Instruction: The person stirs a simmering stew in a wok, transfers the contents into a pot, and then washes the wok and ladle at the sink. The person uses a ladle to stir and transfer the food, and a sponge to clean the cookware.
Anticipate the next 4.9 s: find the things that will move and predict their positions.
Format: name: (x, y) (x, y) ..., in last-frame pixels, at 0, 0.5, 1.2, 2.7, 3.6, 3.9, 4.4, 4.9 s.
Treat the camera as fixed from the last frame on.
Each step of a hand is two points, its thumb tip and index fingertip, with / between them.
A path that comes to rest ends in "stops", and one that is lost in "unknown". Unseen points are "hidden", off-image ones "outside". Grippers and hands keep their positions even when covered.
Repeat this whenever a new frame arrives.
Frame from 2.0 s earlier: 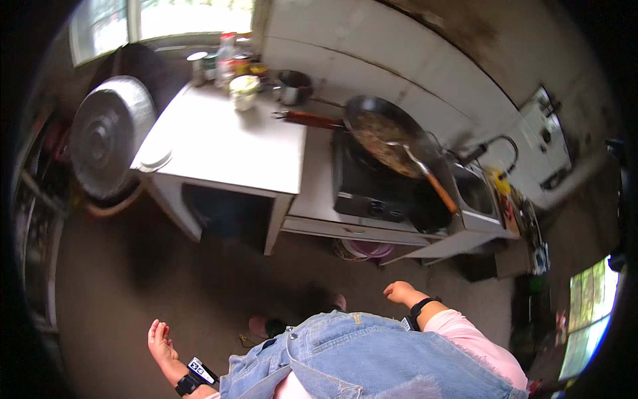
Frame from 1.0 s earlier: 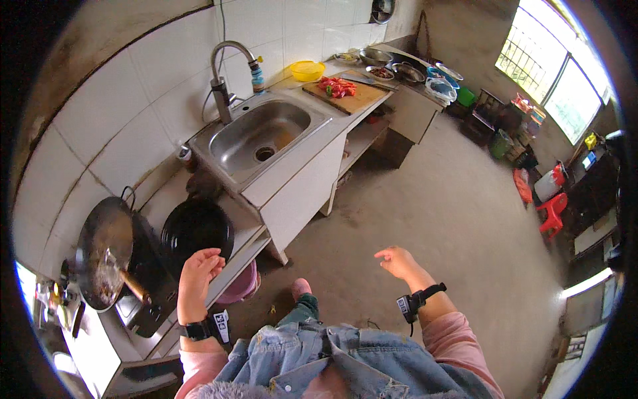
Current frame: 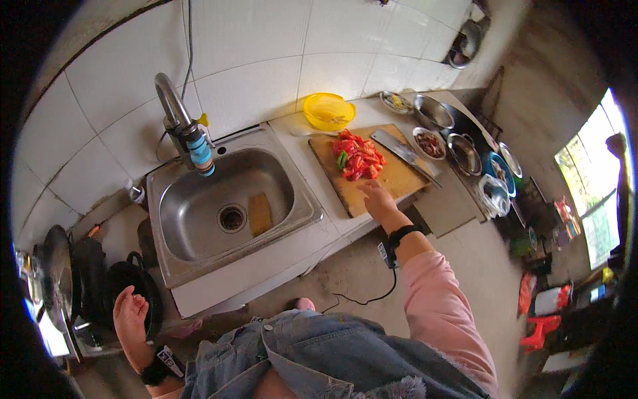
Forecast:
handful of chopped red and green peppers: (354, 169) (354, 169) (370, 157) (372, 168) (136, 283) (132, 301) (128, 309) (128, 309)
left hand: (126, 293)/(128, 287) (140, 346)/(139, 339) (143, 346)/(142, 339) (146, 368)/(144, 360) outside outside outside unknown
right hand: (369, 198)/(359, 189) (351, 178)/(332, 164) (371, 146)/(372, 144) (372, 155)/(368, 155) (127, 276)/(126, 279) (108, 281)/(115, 277) (130, 289)/(130, 283) (144, 305)/(144, 299)

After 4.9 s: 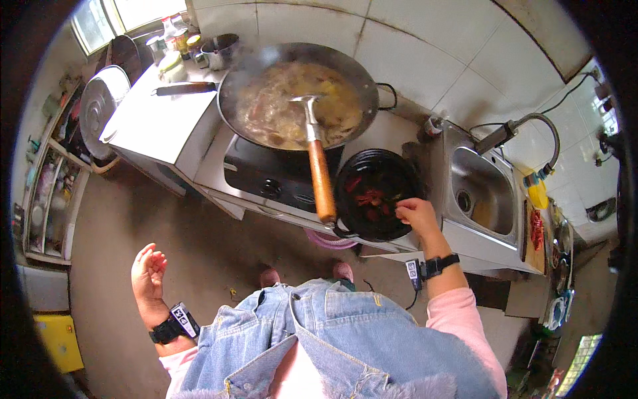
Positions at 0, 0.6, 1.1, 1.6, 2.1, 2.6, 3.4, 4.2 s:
metal spatula with wooden handle: (315, 143) (315, 143) (315, 143) (305, 136) (250, 132) (291, 110) (391, 119) (374, 139)
black wok with wooden handle: (298, 98) (298, 98) (298, 98) (298, 98) (312, 105) (308, 101) (302, 99) (301, 99)
left hand: (149, 251)/(150, 245) (171, 168)/(175, 165) (185, 147)/(184, 129) (169, 106)/(170, 94) (189, 104)/(188, 86) (183, 127)/(180, 116) (176, 137)/(176, 133) (176, 139)/(174, 132)
right hand: (399, 209)/(398, 204) (406, 285)/(424, 259) (373, 241)/(375, 210) (315, 193)/(303, 179) (274, 226)/(248, 181) (303, 149)/(299, 118) (433, 91)/(433, 99) (420, 150)/(418, 154)

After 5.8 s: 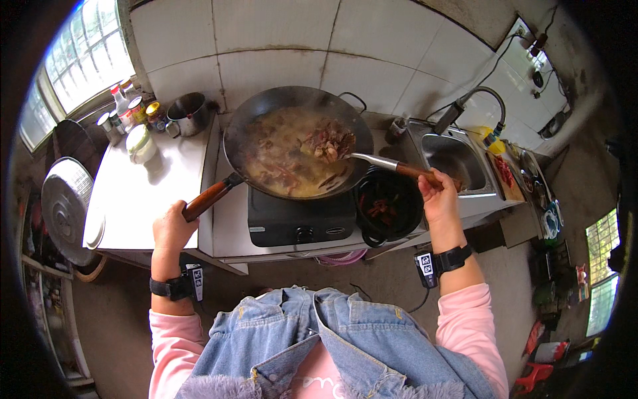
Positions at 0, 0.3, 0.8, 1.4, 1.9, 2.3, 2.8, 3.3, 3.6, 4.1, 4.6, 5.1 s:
metal spatula with wooden handle: (384, 164) (390, 166) (435, 187) (435, 209) (446, 211) (404, 137) (371, 153) (354, 168) (361, 166) (371, 163) stops
right hand: (438, 171)/(433, 169) (443, 177)/(438, 175) (485, 209)/(478, 206) (463, 219)/(464, 214) (492, 225)/(488, 227) (451, 116)/(450, 119) (415, 128)/(411, 134) (404, 162)/(400, 164) (418, 169)/(411, 167) (430, 170)/(423, 168) stops

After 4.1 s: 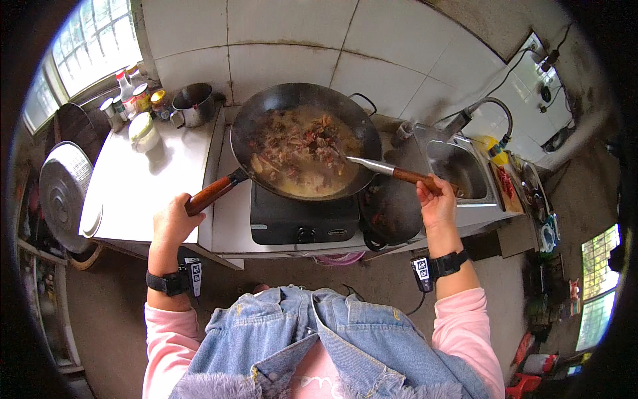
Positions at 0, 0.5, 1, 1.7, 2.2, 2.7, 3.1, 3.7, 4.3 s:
metal spatula with wooden handle: (379, 167) (379, 168) (380, 164) (429, 182) (436, 222) (446, 220) (439, 161) (375, 138) (369, 156)
right hand: (438, 178)/(431, 175) (441, 179)/(433, 176) (442, 178)/(434, 175) (481, 209)/(474, 204) (476, 240)/(473, 235) (480, 239)/(480, 237) (495, 179)/(491, 175) (419, 128)/(415, 128) (424, 159)/(420, 160)

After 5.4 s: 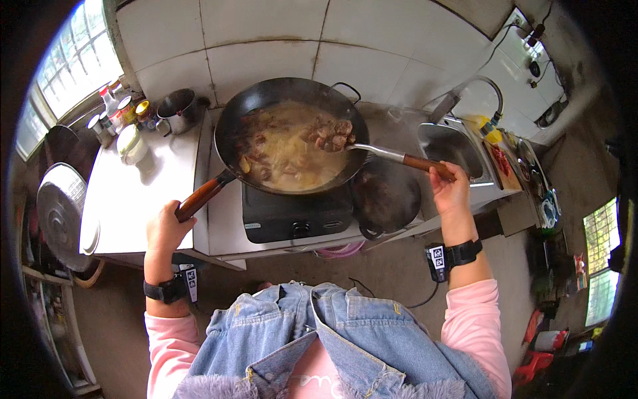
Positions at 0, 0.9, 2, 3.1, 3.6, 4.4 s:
metal spatula with wooden handle: (389, 155) (433, 202) (391, 125) (357, 159) (370, 155) (436, 182)
right hand: (450, 164)/(444, 163) (469, 214)/(470, 209) (421, 83)/(424, 91) (416, 165)/(410, 163) (429, 166)/(424, 164) (487, 210)/(482, 207)

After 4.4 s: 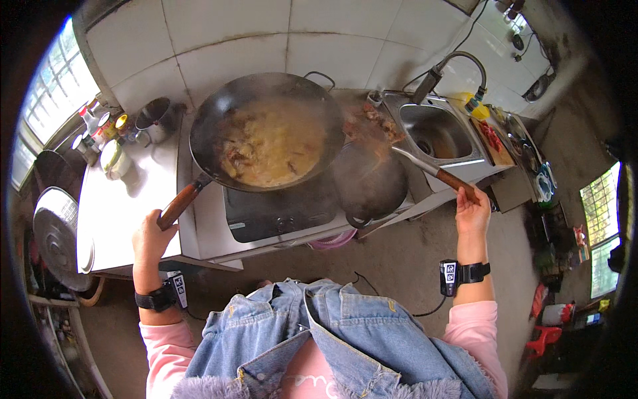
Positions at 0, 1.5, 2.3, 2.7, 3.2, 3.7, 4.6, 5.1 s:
metal spatula with wooden handle: (421, 164) (411, 184) (380, 103) (341, 98) (300, 127) (320, 137) (346, 137) (386, 146)
right hand: (478, 188)/(471, 185) (438, 219)/(436, 207) (434, 97)/(435, 90) (377, 79)/(376, 79) (351, 114)/(350, 116) (377, 131)/(375, 132) (413, 139)/(409, 140) (452, 160)/(446, 161)

